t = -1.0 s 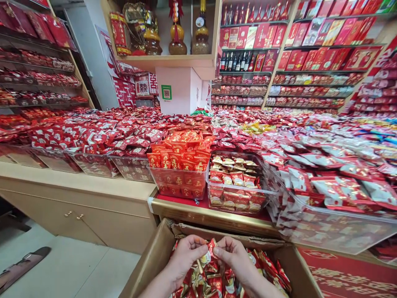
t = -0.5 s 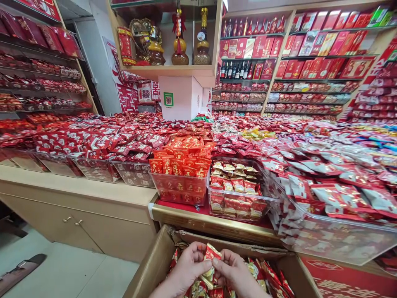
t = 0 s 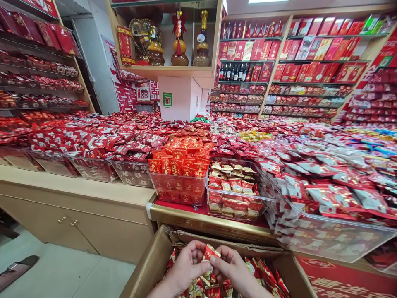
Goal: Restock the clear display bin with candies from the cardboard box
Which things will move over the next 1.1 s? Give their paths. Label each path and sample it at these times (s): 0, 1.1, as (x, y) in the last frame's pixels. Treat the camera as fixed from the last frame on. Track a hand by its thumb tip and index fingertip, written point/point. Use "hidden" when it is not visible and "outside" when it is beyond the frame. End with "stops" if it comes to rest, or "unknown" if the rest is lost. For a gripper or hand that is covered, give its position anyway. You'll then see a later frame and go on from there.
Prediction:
right hand: (210, 256)/(213, 261) (241, 192)/(239, 192)

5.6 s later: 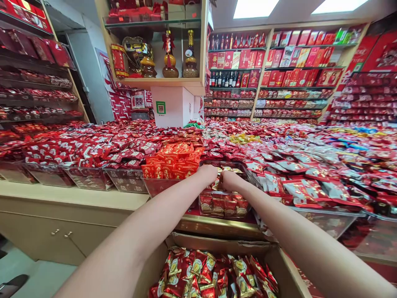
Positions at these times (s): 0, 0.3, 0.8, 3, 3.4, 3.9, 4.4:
red and gold candy packet: hidden hidden hidden hidden (208, 259) (206, 263) (213, 170)
left hand: (216, 178)/(214, 174) (213, 179)/(212, 176) (211, 190)/(216, 188) (199, 286)/(198, 286) (205, 235)/(207, 251) (202, 248)/(206, 257) (201, 256)/(205, 260)
right hand: (221, 187)/(220, 182) (222, 185)/(221, 181) (221, 188)/(217, 182) outside/(200, 295) (213, 258)/(215, 266) (209, 264)/(213, 264) (215, 169)/(218, 172)

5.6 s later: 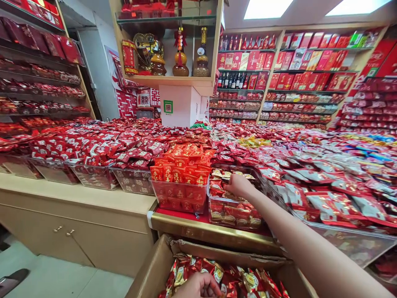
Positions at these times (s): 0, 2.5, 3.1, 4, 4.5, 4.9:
left hand: outside (210, 269)/(213, 264) (209, 269)/(211, 262) unknown
right hand: (226, 187)/(230, 188) (218, 179)/(214, 168) (215, 185)/(214, 170) (214, 185)/(214, 175) (216, 185)/(212, 175) (217, 183)/(214, 175)

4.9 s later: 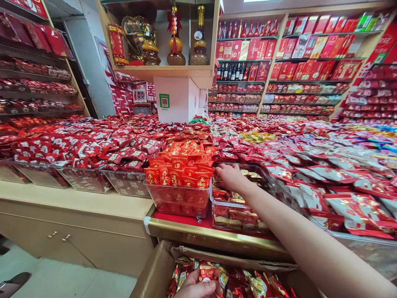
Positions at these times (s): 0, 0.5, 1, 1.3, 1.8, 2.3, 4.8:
right hand: (219, 183)/(216, 174) (218, 184)/(217, 174) (217, 172)/(215, 171) (215, 178)/(215, 173) (217, 178)/(217, 174) (216, 179)/(214, 171) (221, 189)/(219, 191)

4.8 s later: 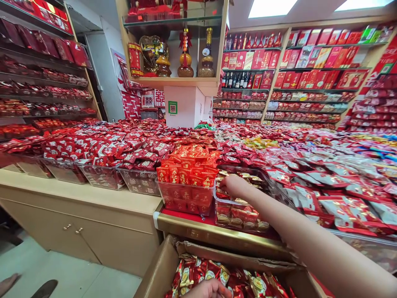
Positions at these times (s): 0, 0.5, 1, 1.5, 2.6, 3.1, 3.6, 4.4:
red and gold candy packet: hidden hidden hidden hidden hidden hidden outside (229, 276)
right hand: (224, 190)/(223, 192) (225, 190)/(225, 193) (225, 189)/(224, 192) (225, 180)/(225, 178) (230, 213)/(234, 219) unknown

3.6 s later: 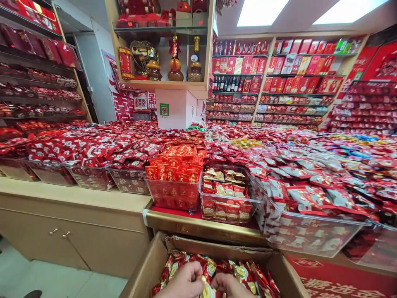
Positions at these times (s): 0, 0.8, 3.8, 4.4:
red and gold candy packet: (208, 289) (211, 261) hidden hidden
red and gold candy packet: hidden hidden (200, 266) (216, 255)
left hand: (205, 286)/(199, 284) (211, 265)/(208, 269) (199, 251)/(200, 256) (212, 243)/(216, 253)
right hand: outside/(212, 292) (217, 265)/(217, 267) (206, 189)/(208, 193) (217, 258)/(215, 253)

